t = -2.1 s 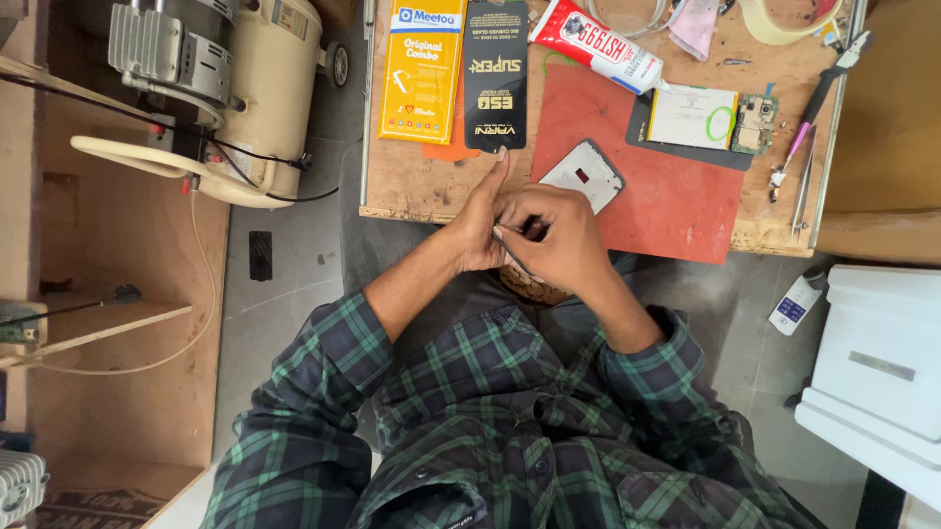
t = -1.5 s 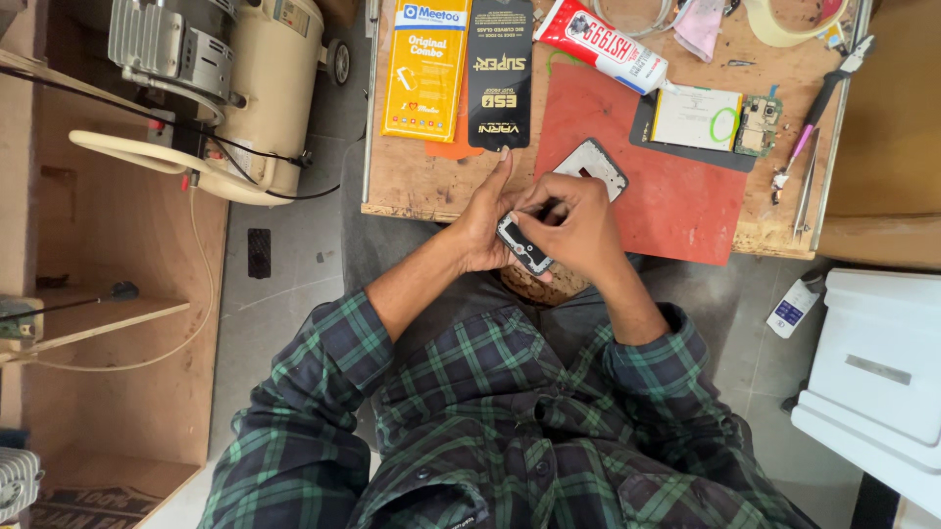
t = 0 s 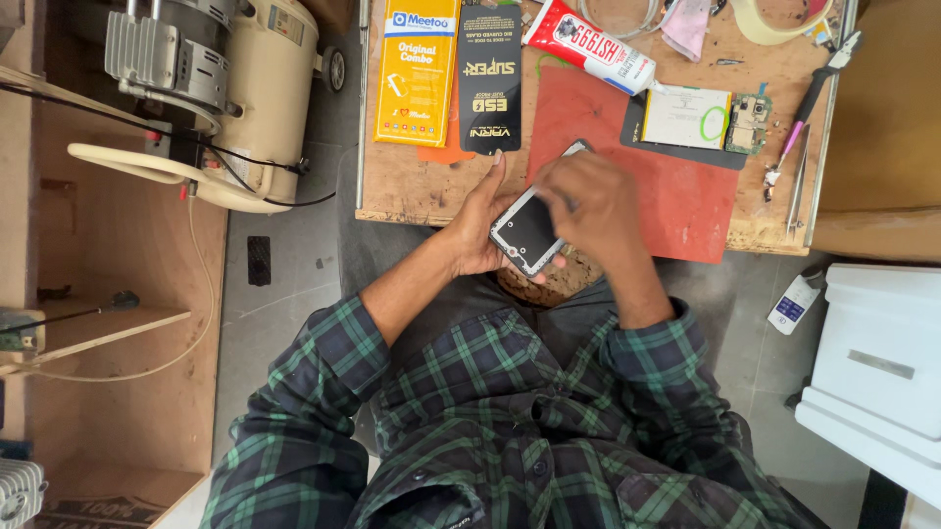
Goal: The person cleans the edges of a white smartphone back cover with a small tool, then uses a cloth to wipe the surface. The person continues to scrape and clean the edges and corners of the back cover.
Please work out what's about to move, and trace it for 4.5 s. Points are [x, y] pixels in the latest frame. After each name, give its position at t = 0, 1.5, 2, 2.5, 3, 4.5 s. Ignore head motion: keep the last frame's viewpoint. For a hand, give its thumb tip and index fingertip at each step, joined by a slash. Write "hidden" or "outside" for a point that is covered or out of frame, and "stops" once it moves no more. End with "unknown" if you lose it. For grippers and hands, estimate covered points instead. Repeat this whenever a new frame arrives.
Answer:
white smartphone back cover frame: [551, 209] [552, 208] [555, 208] [577, 295] [562, 177] [567, 194]
small thin metal scraping tool: hidden [619, 150] [609, 153] [646, 198] [678, 151] [600, 142]
left hand: [493, 153]/[558, 204] [524, 184]/[576, 206] [524, 180]/[576, 202] [605, 376]/[603, 217] [565, 162]/[574, 103] [568, 195]/[573, 153]
right hand: [542, 188]/[546, 185] [602, 150]/[614, 155] [599, 160]/[609, 153] [724, 204]/[644, 186] [674, 158]/[662, 132] [578, 133]/[583, 131]

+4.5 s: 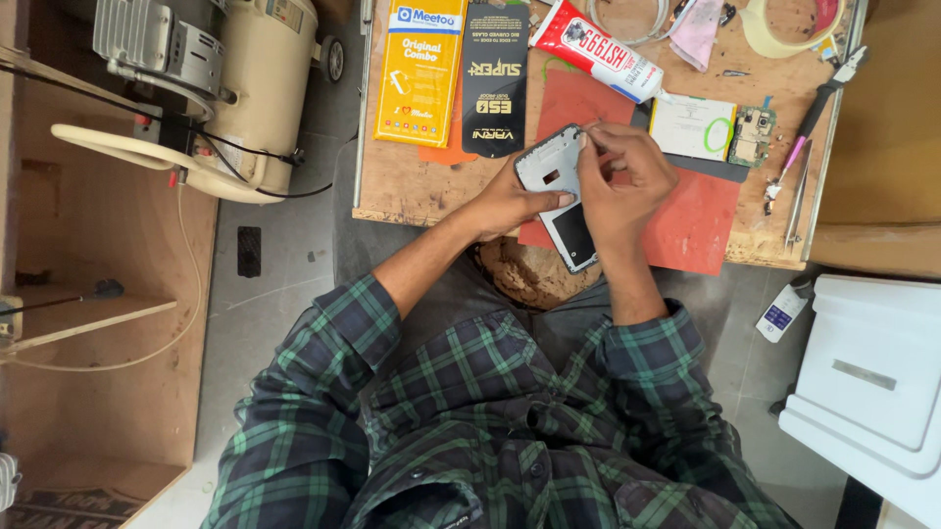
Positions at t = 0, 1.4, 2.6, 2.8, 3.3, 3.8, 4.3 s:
white smartphone back cover frame: [568, 200] [568, 201] [564, 199] [566, 200] [567, 199] [565, 200] [654, 428]
left hand: [568, 201]/[575, 158] [565, 203]/[572, 158] [564, 201]/[580, 156] [557, 202]/[579, 162] [563, 200]/[579, 158] [562, 206]/[575, 157] [641, 431]/[703, 380]
right hand: [582, 140]/[588, 139] [576, 141]/[583, 135] [545, 161]/[552, 152] [533, 180]/[534, 171] [539, 169]/[542, 160] [561, 190]/[555, 183] [799, 139]/[792, 140]

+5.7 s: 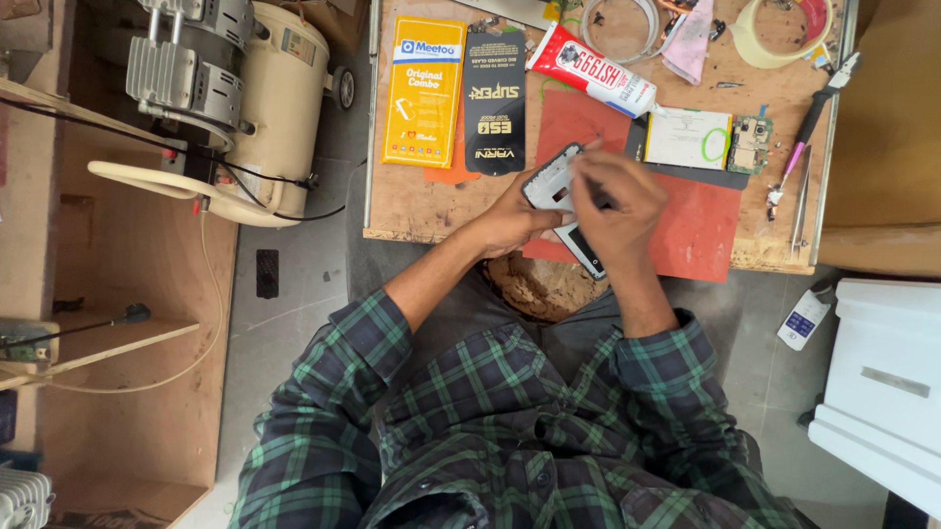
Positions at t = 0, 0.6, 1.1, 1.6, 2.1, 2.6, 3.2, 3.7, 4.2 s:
right hand: [574, 172]/[577, 162] [584, 165]/[587, 154] [581, 164]/[587, 154] [568, 180]/[571, 172] [594, 161]/[598, 155] [590, 164]/[595, 157] [584, 169]/[587, 160] [581, 169]/[585, 162] [604, 154]/[610, 151]

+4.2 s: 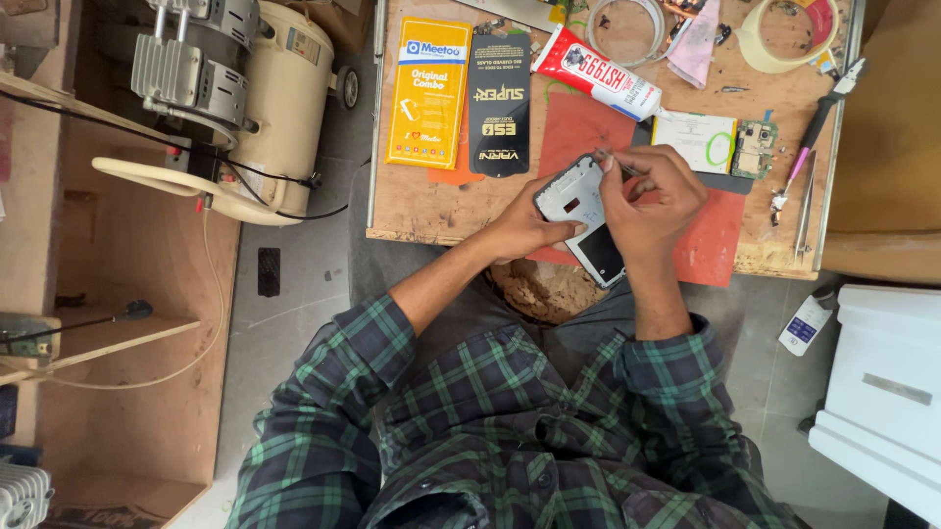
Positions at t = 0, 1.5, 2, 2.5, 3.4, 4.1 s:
white smartphone back cover frame: [587, 219] [586, 219] [627, 408] [590, 192] [588, 205] [587, 213]
small thin metal scraping tool: [629, 168] [624, 185] [906, 153] [747, 145] hidden hidden
left hand: [579, 230]/[590, 181] [575, 229]/[590, 180] [632, 420]/[658, 393] [558, 212]/[578, 135] [630, 262]/[594, 127] [630, 260]/[610, 157]
right hand: [608, 157]/[614, 154] [606, 172]/[618, 179] [865, 156]/[902, 143] [738, 134]/[742, 129] [570, 181]/[553, 178] [562, 206]/[543, 188]

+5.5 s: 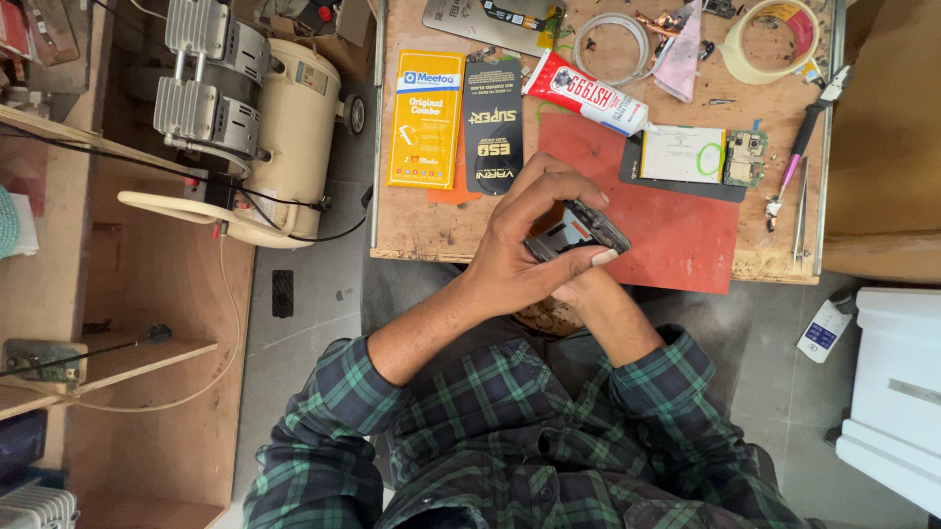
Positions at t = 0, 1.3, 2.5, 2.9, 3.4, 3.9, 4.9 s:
white smartphone back cover frame: [575, 235] [561, 224] [561, 278] [561, 280] [560, 274] stops
small thin metal scraping tool: hidden [668, 173] [644, 215] [644, 215] [642, 213] [638, 223] [634, 220]
left hand: [604, 260]/[598, 202] [592, 230]/[571, 186] [587, 224]/[588, 200] [587, 224]/[589, 199] [587, 223]/[589, 200] [584, 227]/[587, 210] [583, 222]/[581, 201]
right hand: [550, 216]/[532, 206] [651, 186]/[671, 152] [625, 210]/[637, 202] [627, 210]/[638, 202] [621, 208]/[632, 197] [619, 214]/[630, 205] [613, 214]/[625, 202]

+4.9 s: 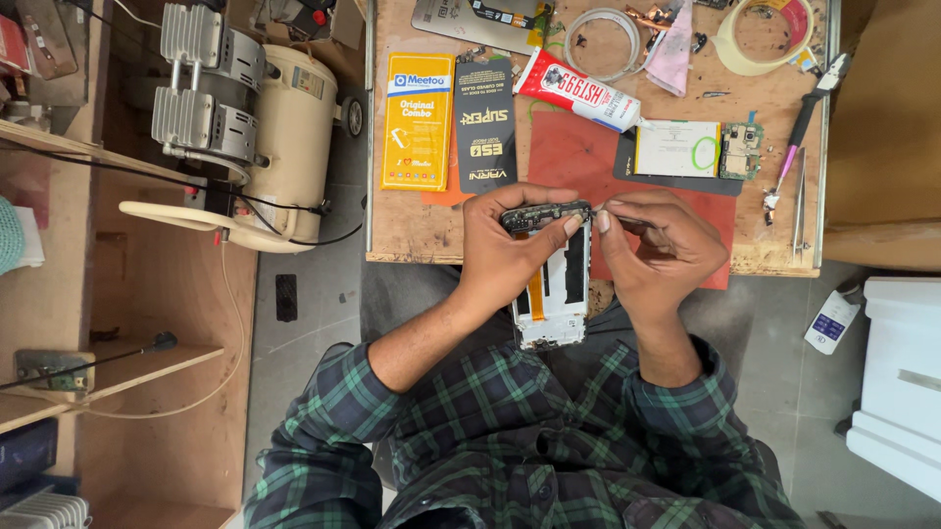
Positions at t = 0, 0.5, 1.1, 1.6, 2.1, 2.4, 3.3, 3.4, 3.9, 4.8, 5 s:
small thin metal scraping tool: [626, 217] [621, 215] [608, 217] [609, 230] [616, 224] [619, 223] [608, 228] [609, 227] [619, 237] [642, 213] [611, 231]
left hand: [576, 221]/[573, 200] [574, 220]/[571, 198] [569, 217]/[568, 201] [572, 217]/[570, 211] [570, 214]/[563, 213] [569, 214]/[565, 213] [573, 218]/[570, 214] [570, 215]/[568, 211] [568, 218]/[566, 219] [556, 219]/[559, 216] [544, 226]/[549, 219]
right hand: [605, 212]/[617, 200] [600, 211]/[611, 199] [592, 212]/[602, 209] [590, 223]/[599, 213] [597, 219]/[605, 207] [606, 221]/[613, 205] [595, 224]/[607, 223] [592, 223]/[604, 223] [600, 226]/[613, 219] [629, 217]/[632, 208] [596, 250]/[594, 232]

